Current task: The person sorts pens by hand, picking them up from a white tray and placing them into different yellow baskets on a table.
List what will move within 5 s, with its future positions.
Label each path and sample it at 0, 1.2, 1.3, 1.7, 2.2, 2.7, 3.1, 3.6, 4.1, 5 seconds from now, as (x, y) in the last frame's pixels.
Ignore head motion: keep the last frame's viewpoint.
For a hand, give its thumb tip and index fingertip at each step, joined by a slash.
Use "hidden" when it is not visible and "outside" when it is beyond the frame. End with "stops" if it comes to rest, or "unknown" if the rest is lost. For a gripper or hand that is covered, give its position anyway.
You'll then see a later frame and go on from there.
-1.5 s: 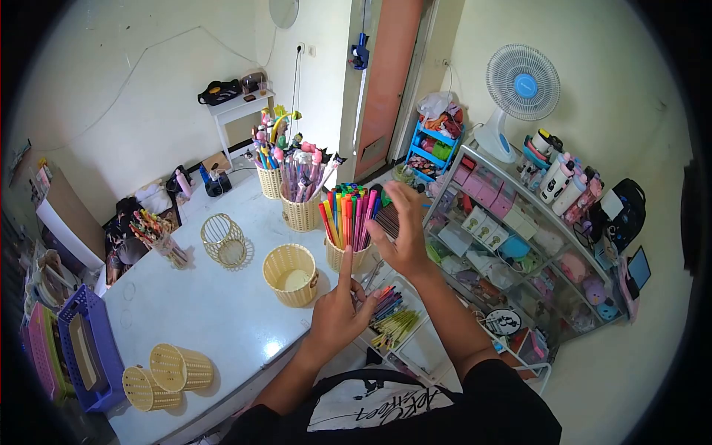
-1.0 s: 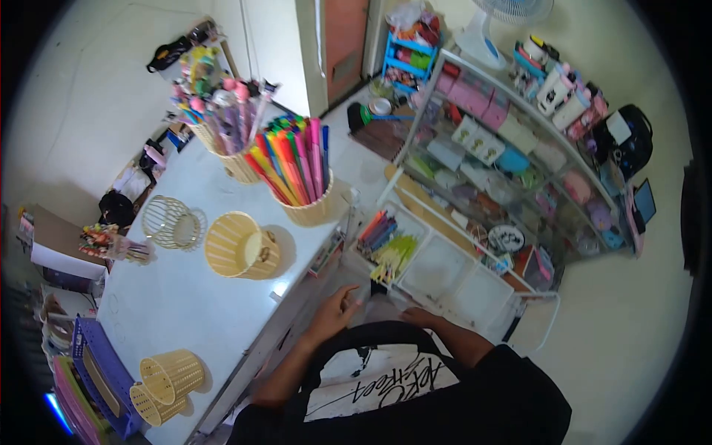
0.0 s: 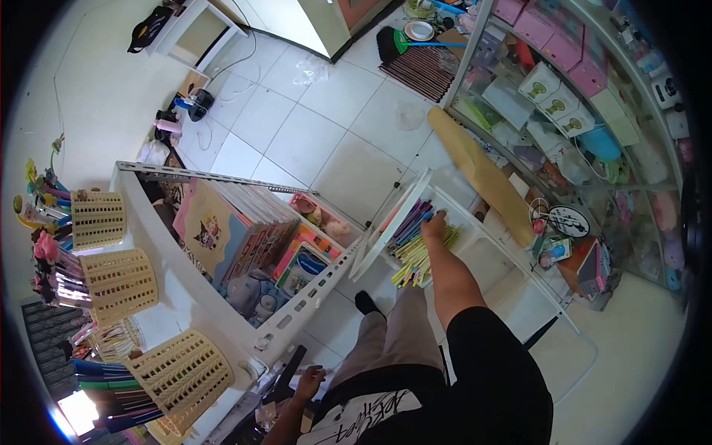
green marker: hidden (370, 298) (365, 306) (355, 325) (350, 328) (349, 329) (349, 328) (356, 338) (319, 397) (273, 418)
blue marker: hidden hidden hidden hidden hidden hidden (427, 224) (438, 240) (347, 385) (302, 391)
black marker: hidden hidden hidden hidden hidden hidden hidden (444, 232) (343, 375) (149, 408)
left hand: (323, 372)/(321, 367) (372, 305)/(373, 301) (367, 310)/(368, 307) (357, 328)/(358, 326) (352, 334)/(352, 331) (350, 335)/(349, 332) (349, 334)/(348, 332) (356, 345)/(355, 339) (329, 410)/(331, 394) (283, 429)/(287, 418)
right hand: (423, 219)/(438, 211) (403, 243)/(406, 238) (418, 223)/(427, 215) (421, 216)/(430, 208) (413, 224)/(429, 210) (414, 227)/(428, 215) (421, 224)/(431, 219) (438, 240)/(444, 233) (325, 401)/(324, 393) unknown

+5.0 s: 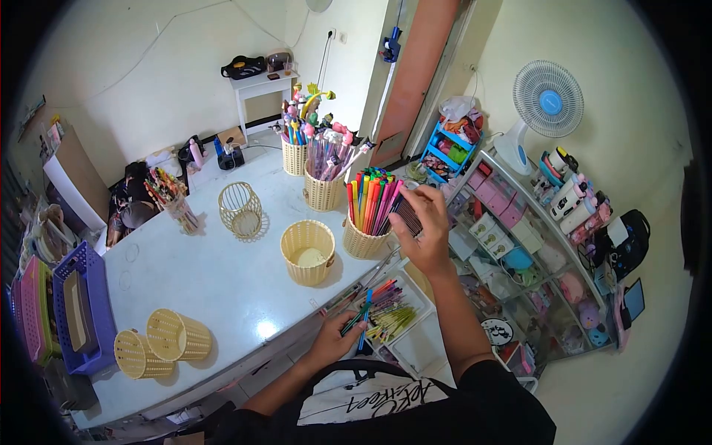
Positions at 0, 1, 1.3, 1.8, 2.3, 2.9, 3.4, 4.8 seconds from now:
green marker: (352, 324) (386, 266) (386, 267) (387, 268) (394, 273) (445, 219) hidden hidden
blue marker: (365, 317) (439, 215) (430, 200) (384, 209) (384, 209) (384, 209) hidden hidden
left hand: (365, 325)/(365, 322) (376, 278)/(365, 226) (380, 279)/(366, 227) (381, 278)/(365, 227) (384, 281)/(371, 229) (393, 277)/(366, 227) (394, 279)/(377, 232) (310, 377)/(306, 378)
right hand: (395, 216)/(407, 188) (468, 191)/(478, 176) (456, 184)/(470, 167) (417, 229)/(424, 207) (408, 269)/(408, 252) (467, 209)/(492, 191) (387, 212)/(390, 186) (390, 293)/(400, 287)

